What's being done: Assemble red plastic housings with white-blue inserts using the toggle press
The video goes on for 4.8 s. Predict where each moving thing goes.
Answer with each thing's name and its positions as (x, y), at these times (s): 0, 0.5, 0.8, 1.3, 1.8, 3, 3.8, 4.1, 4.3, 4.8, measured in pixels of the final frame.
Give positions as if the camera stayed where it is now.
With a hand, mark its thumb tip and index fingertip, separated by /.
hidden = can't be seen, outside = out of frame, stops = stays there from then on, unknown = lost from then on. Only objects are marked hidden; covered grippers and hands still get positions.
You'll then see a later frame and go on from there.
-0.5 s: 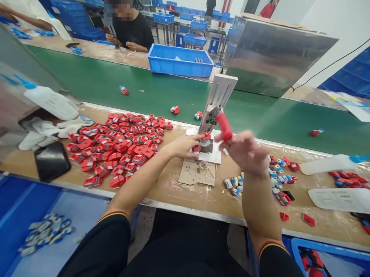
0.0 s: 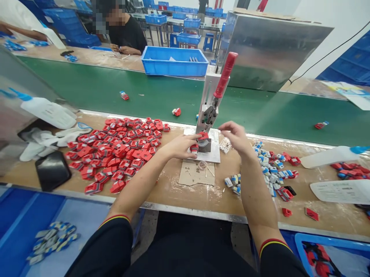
red toggle press lever: (225, 75) (225, 75) (225, 75) (225, 75) (225, 94) (214, 134) (211, 139) (211, 137) (209, 138) (206, 135)
red housing with fitted insert: (203, 138) (228, 132) (227, 124) (250, 125) stops
red housing with fitted insert: (194, 148) (185, 145) (172, 149) (191, 136) (202, 136) (202, 137) (202, 137) (202, 137) (203, 137) (198, 138)
left hand: (195, 158)/(197, 150) (188, 154)/(186, 142) (175, 153)/(170, 146) (196, 143)/(192, 132) (202, 141)/(203, 131) (204, 142)/(204, 132) (204, 141)/(204, 131) (204, 141)/(204, 132) (204, 141)/(204, 132) (198, 143)/(202, 131)
right hand: (218, 130)/(216, 126) (224, 134)/(223, 130) (227, 125)/(224, 120) (239, 81)/(237, 71) (209, 102)/(210, 85) (205, 141)/(200, 130) (208, 146)/(200, 141) (214, 131)/(209, 128) (195, 130)/(203, 135) (197, 135)/(201, 141)

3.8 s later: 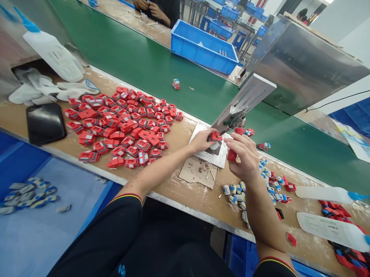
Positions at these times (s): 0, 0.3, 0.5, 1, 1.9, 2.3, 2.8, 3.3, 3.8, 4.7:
red toggle press lever: (235, 145) (235, 144) (234, 144) (226, 138) stops
red plastic housing: hidden hidden hidden hidden (196, 133) (199, 145) (205, 157) (208, 164) (208, 165) (205, 159)
thin cotton swab: hidden hidden hidden hidden (210, 165) (207, 165) (223, 164) (222, 163) (222, 163) (219, 165)
left hand: (215, 142)/(218, 133) (215, 143)/(218, 133) (215, 142)/(218, 133) (209, 143)/(217, 132) (199, 135)/(198, 127) (202, 152)/(199, 139) (208, 163)/(207, 153) (211, 171)/(210, 161) (211, 171)/(210, 161) (208, 165)/(208, 157)
right hand: (227, 151)/(225, 145) (244, 139)/(236, 133) (224, 131)/(226, 139) (219, 137)/(216, 143) (213, 166)/(210, 167) (208, 166)/(205, 168) (231, 164)/(232, 168) (226, 164)/(226, 166) (226, 163)/(228, 166) (222, 165)/(221, 168)

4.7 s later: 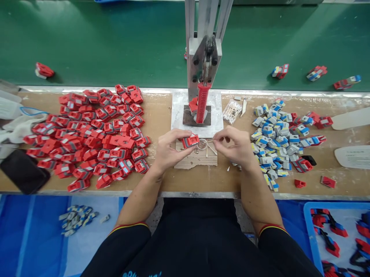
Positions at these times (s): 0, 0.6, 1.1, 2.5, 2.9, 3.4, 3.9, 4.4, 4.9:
red plastic housing: (190, 141) (190, 140) (191, 141) (185, 137) (181, 134) (187, 145) (190, 152) (186, 137) (205, 159)
white-blue insert: hidden hidden hidden hidden hidden (229, 135) (202, 152) (195, 143) (207, 169)
left hand: (197, 146)/(193, 136) (195, 144)/(193, 136) (197, 146)/(195, 138) (191, 142)/(187, 132) (188, 141)/(181, 127) (193, 153)/(192, 138) (191, 160)/(191, 139) (194, 155)/(192, 130) (213, 182)/(209, 154)
right hand: (214, 139)/(215, 143) (214, 139)/(217, 143) (206, 144)/(209, 147) (218, 144)/(215, 140) (257, 124)/(255, 117) (223, 145)/(228, 133) (200, 160)/(202, 152) (193, 148)/(196, 150) (225, 156)/(199, 152)

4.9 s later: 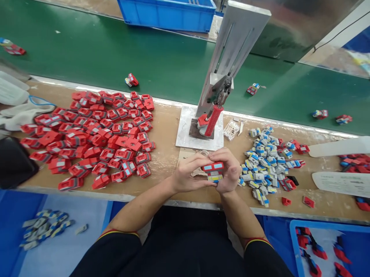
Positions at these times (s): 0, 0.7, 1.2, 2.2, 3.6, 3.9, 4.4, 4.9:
red toggle press lever: (213, 121) (213, 121) (217, 129) (267, 6) (267, 6) (267, 6) (283, 57) (229, 131)
red housing with fitted insert: (203, 122) (203, 122) (203, 122) (211, 121) (233, 101) (240, 104) stops
red plastic housing: (213, 167) (208, 157) (193, 133) (193, 130) (201, 120) (206, 122) stops
white-blue insert: (214, 176) (209, 167) (193, 139) (193, 137) (204, 129) stops
left hand: (218, 189)/(217, 163) (210, 175)/(207, 152) (194, 143)/(198, 135) (192, 142)/(195, 133) (199, 128)/(204, 122) (200, 127)/(208, 117) (205, 127)/(206, 115) (205, 127)/(208, 116)
right hand: (232, 166)/(209, 161) (240, 153)/(216, 151) (254, 148)/(227, 150) (206, 125)/(207, 117) (231, 103)/(229, 99) (261, 76)/(259, 66) (235, 67)/(244, 29) (217, 130)/(209, 134)

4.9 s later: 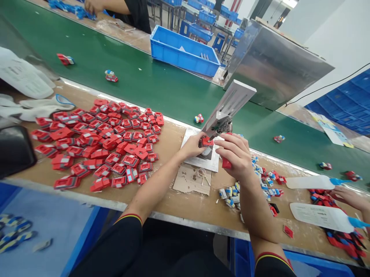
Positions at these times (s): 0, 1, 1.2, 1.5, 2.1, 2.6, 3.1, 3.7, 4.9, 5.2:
red toggle press lever: (228, 154) (225, 152) (215, 144) stops
thin cotton swab: hidden hidden hidden hidden hidden hidden (204, 173) (206, 172) (212, 170) (213, 171)
red plastic housing: hidden hidden hidden hidden hidden (146, 145) (191, 154) (194, 160) (199, 172) (198, 172)
right hand: (219, 152)/(213, 154) (223, 161)/(219, 152) (240, 168)/(223, 151) (183, 156)/(195, 153) (227, 169)/(222, 172) (224, 170)/(219, 168) (205, 173)/(202, 175) (207, 172)/(206, 175) (216, 170)/(217, 173) (218, 170)/(219, 173)

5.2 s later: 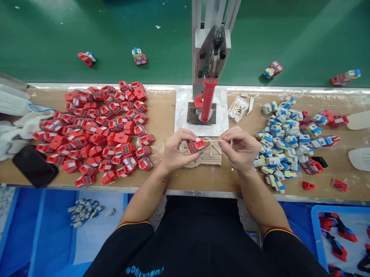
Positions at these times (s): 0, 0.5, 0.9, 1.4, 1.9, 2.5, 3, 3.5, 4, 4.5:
red plastic housing: (197, 145) (193, 141) (194, 142) (194, 142) (192, 143) stops
white-blue insert: hidden hidden hidden hidden hidden (239, 160) (233, 159) (246, 147) (210, 143) (199, 148)
left hand: (203, 150)/(196, 142) (200, 147)/(193, 138) (200, 147)/(195, 140) (200, 147)/(196, 140) (198, 147)/(195, 139) (196, 148)/(191, 138) (197, 148)/(193, 138) (195, 153)/(191, 140) (191, 155)/(189, 134) (195, 154)/(188, 138)
right hand: (220, 139)/(223, 142) (210, 143)/(208, 147) (214, 144)/(217, 147) (209, 145)/(212, 146) (216, 140)/(218, 143) (253, 134)/(250, 128) (233, 159)/(229, 154) (241, 150)/(242, 133) (209, 154)/(207, 132) (198, 156)/(197, 141)

